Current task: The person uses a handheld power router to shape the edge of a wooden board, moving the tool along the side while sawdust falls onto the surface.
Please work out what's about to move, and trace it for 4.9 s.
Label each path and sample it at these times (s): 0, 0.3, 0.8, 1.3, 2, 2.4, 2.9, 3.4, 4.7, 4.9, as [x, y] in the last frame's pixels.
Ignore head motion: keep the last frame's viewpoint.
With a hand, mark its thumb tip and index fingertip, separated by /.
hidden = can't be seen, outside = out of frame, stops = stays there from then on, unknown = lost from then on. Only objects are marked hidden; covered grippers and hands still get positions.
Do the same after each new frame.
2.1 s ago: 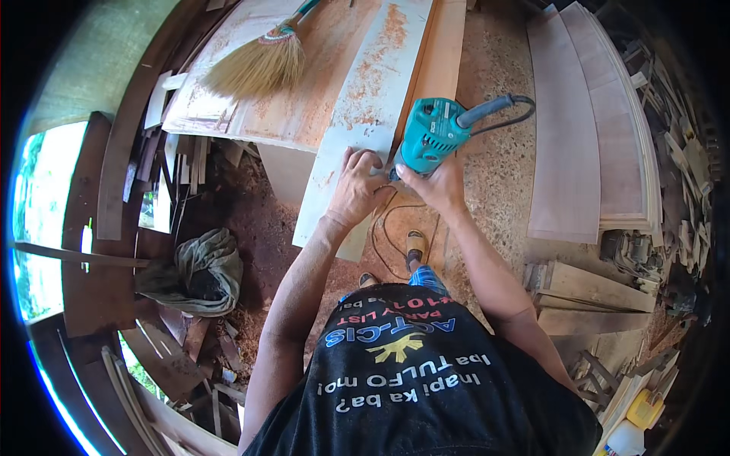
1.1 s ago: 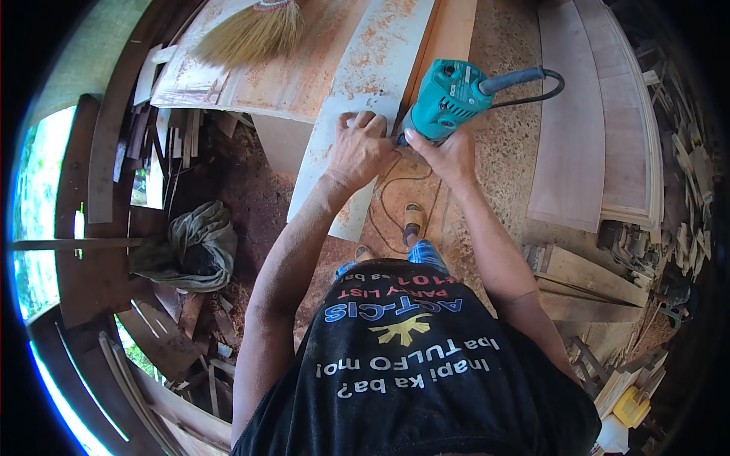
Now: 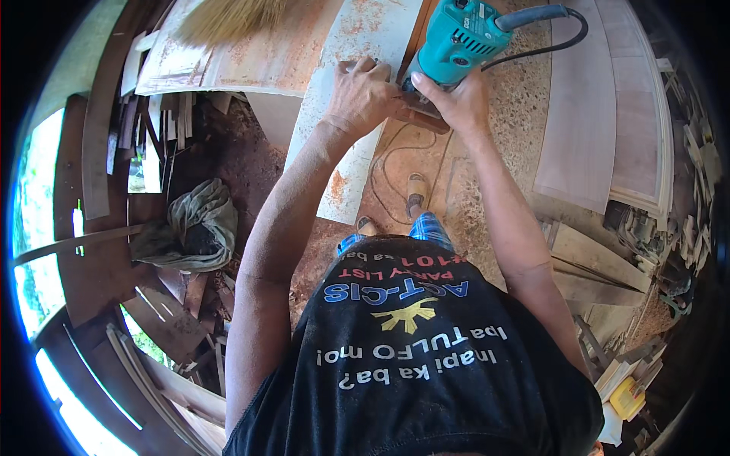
teal handheld power router: [454, 46] [455, 44] [455, 37] [455, 29] [459, 16] [461, 10] [460, 5] outside outside outside
left hand: [399, 103]/[393, 95] [400, 98]/[393, 89] [405, 88]/[399, 84] [409, 79]/[391, 74] [408, 66]/[405, 60] [411, 60]/[409, 55] [411, 49]/[415, 45] [416, 42]/[419, 35] [420, 23]/[424, 21] [419, 28]/[422, 22]
right hand: [412, 79]/[443, 51] [413, 74]/[445, 46] [415, 64]/[448, 38] [417, 54]/[447, 32] [420, 41]/[450, 20] [423, 33]/[451, 14] [425, 24]/[452, 5] [429, 15]/outside outside outside

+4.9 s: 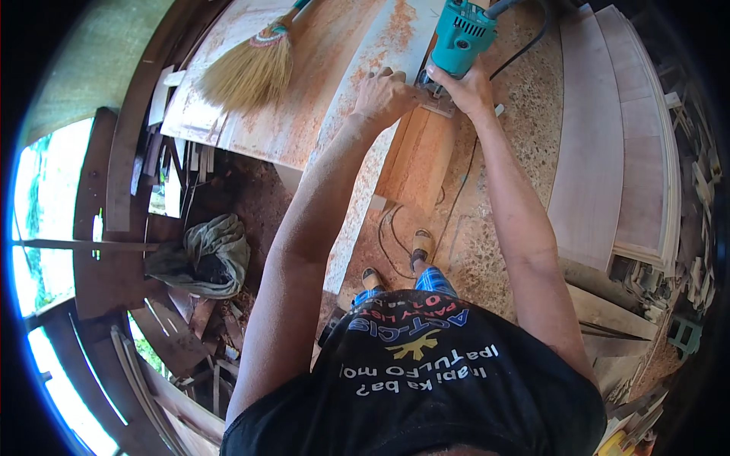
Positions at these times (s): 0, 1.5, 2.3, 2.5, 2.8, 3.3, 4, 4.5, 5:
teal handheld power router: [459, 42] [392, 165] [413, 143] [416, 132] [423, 133] [438, 106] [446, 86] [443, 86] [448, 70]
left hand: [418, 99]/[421, 92] [373, 211]/[370, 198] [390, 193]/[386, 171] [385, 183]/[387, 163] [386, 177]/[388, 167] [396, 152]/[402, 137] [402, 137]/[402, 121] [405, 131]/[405, 117] [407, 121]/[411, 107]
right hand: [426, 69]/[454, 48] [374, 198]/[411, 157] [385, 174]/[420, 143] [388, 165]/[424, 136] [390, 164]/[430, 139] [398, 142]/[435, 111] [406, 119]/[443, 98] [409, 114]/[448, 90] [415, 99]/[446, 74]

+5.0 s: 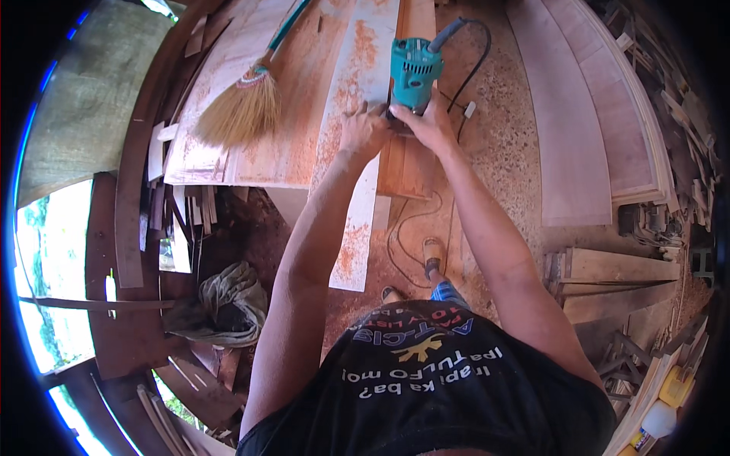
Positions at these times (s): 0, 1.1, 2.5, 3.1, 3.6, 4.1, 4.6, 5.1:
teal handheld power router: [413, 76] [413, 59] [408, 55] [412, 49] [407, 44] [406, 37] stops
left hand: [389, 131]/[390, 119] [391, 110]/[391, 103] [403, 129]/[395, 107] [405, 121]/[396, 100] [401, 114]/[394, 92] [401, 105]/[398, 87] [400, 97]/[394, 80] [398, 89]/[392, 73]
right hand: [392, 107]/[412, 80] [391, 88]/[415, 66] [391, 81]/[413, 62] [393, 72]/[413, 58] [390, 68]/[413, 51] [389, 62]/[405, 49] [389, 55]/[399, 47] [388, 48]/[407, 35]

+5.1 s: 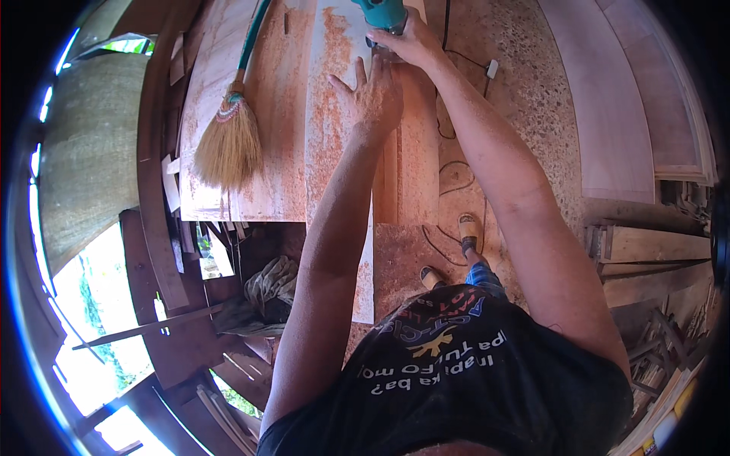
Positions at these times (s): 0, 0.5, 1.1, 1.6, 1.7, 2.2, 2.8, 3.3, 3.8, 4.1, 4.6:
teal handheld power router: [383, 15] [385, 14] [385, 23] [375, 1] [375, 2] outside outside outside outside outside outside
right hand: [370, 34]/[391, 10] [371, 38]/[379, 30] [370, 37]/[395, 4] [368, 32]/[393, 5] [368, 31]/[393, 4] [371, 23]/[392, 2] [370, 15]/outside [367, 3]/outside outside outside outside

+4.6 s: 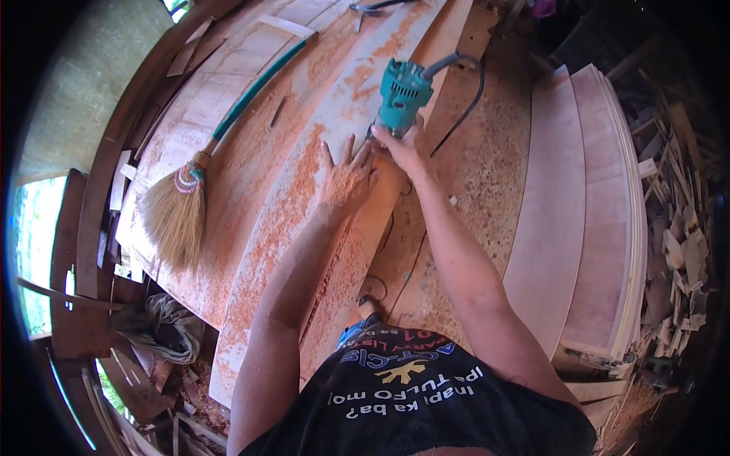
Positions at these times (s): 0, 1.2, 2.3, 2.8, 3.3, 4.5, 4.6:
teal handheld power router: [401, 98] [399, 93] [408, 77] [409, 71] [412, 71] [419, 57] [418, 56]
left hand: [373, 170]/[370, 147] [376, 165]/[371, 142] [382, 147]/[377, 126] [384, 139]/[380, 120] [387, 135]/[383, 117] [395, 118]/[391, 103] [395, 117]/[391, 101]
right hand: [372, 126]/[399, 111] [372, 122]/[400, 106] [381, 104]/[407, 88] [384, 96]/[409, 82] [387, 93]/[412, 81] [396, 78]/[419, 67] [395, 77]/[418, 67]

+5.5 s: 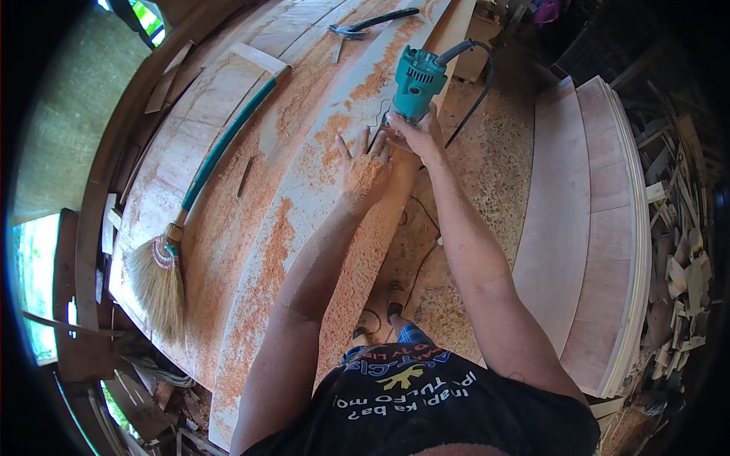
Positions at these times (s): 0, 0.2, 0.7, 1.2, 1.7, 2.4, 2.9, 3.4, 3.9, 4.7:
teal handheld power router: [417, 84] [415, 83] [417, 78] [423, 72] [418, 67] [421, 62] [423, 60] [425, 63] [424, 60] [433, 56]
left hand: [386, 158]/[383, 137] [386, 156]/[383, 136] [390, 149]/[386, 129] [393, 142]/[391, 122] [393, 136]/[390, 116] [397, 126]/[394, 109] [393, 124]/[391, 106] [313, 154]/[295, 138] [317, 155]/[299, 137] [409, 128]/[400, 108]
right hand: [387, 113]/[415, 96] [387, 111]/[414, 95] [391, 105]/[417, 90] [393, 99]/[419, 86] [393, 93]/[418, 83] [396, 86]/[423, 74] [397, 83]/[420, 75] [401, 83]/[423, 73] [397, 84]/[421, 76] [402, 80]/[419, 76]

